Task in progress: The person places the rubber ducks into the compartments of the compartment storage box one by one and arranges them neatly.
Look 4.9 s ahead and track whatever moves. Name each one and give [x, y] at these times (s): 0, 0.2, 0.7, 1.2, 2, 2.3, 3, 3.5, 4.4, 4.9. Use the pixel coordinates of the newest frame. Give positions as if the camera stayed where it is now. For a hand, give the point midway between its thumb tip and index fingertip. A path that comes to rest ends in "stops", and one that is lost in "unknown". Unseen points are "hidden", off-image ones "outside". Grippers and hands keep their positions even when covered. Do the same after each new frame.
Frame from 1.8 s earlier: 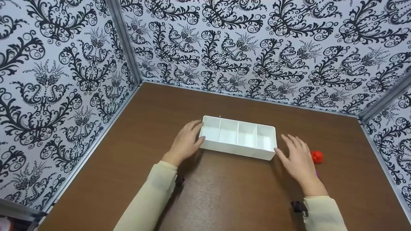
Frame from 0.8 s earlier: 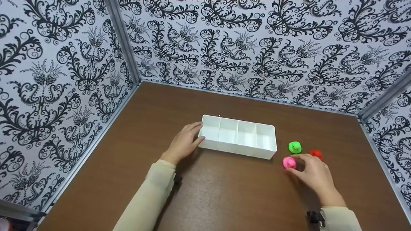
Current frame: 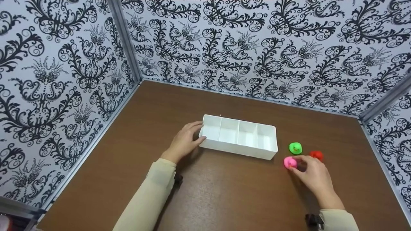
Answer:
pink rubber duck: [290, 163] [290, 161] [289, 155] [288, 148] [277, 136] [267, 134] [252, 132] [240, 131] [222, 128] [216, 128]
right hand: [293, 166] [293, 164] [293, 158] [291, 151] [279, 139] [270, 137] [254, 135] [242, 133] [223, 130] [217, 131]

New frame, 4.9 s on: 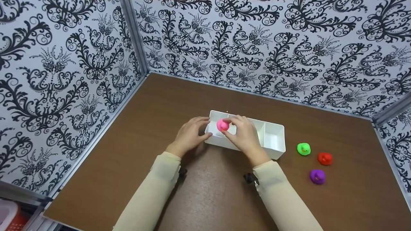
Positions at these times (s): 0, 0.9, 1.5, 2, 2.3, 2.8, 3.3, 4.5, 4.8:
pink rubber duck: [223, 125] [217, 125] [216, 127] stops
right hand: [224, 128] [218, 128] [216, 129] [216, 131] [216, 131] [215, 128] [223, 124] [257, 132] [271, 131]

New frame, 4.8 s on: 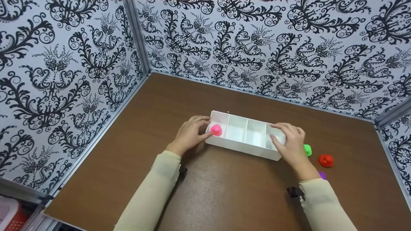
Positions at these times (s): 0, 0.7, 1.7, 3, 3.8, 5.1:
green rubber duck: [307, 150] [307, 150] [305, 150] [306, 148] [305, 141] [298, 131]
right hand: [272, 132] [299, 141] [307, 152] [309, 150] [307, 143] [300, 133]

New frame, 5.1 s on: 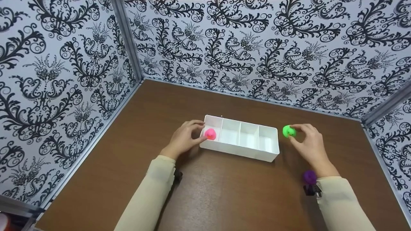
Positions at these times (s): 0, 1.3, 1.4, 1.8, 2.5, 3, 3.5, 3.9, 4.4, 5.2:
green rubber duck: [289, 132] [259, 126] [257, 127] [248, 126] [235, 127] [231, 130] [228, 136] stops
right hand: [292, 133] [261, 128] [258, 129] [249, 129] [236, 130] [231, 132] [229, 137] stops

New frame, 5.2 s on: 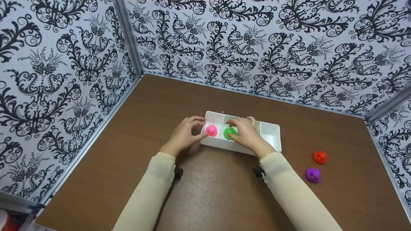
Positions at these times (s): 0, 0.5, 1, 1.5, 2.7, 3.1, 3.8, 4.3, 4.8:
right hand: [228, 131] [239, 130] [259, 132] [279, 135] [316, 152] [320, 156] stops

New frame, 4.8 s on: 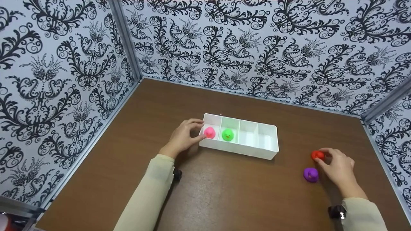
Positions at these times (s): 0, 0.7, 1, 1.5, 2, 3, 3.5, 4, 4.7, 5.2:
red rubber duck: [317, 155] [312, 150] [307, 146] [298, 141] [291, 137] [270, 129] [260, 128] [251, 130] [246, 135] [245, 137]
right hand: [319, 157] [314, 151] [309, 147] [299, 143] [293, 139] [272, 131] [261, 130] [252, 133] [246, 137] [246, 140]

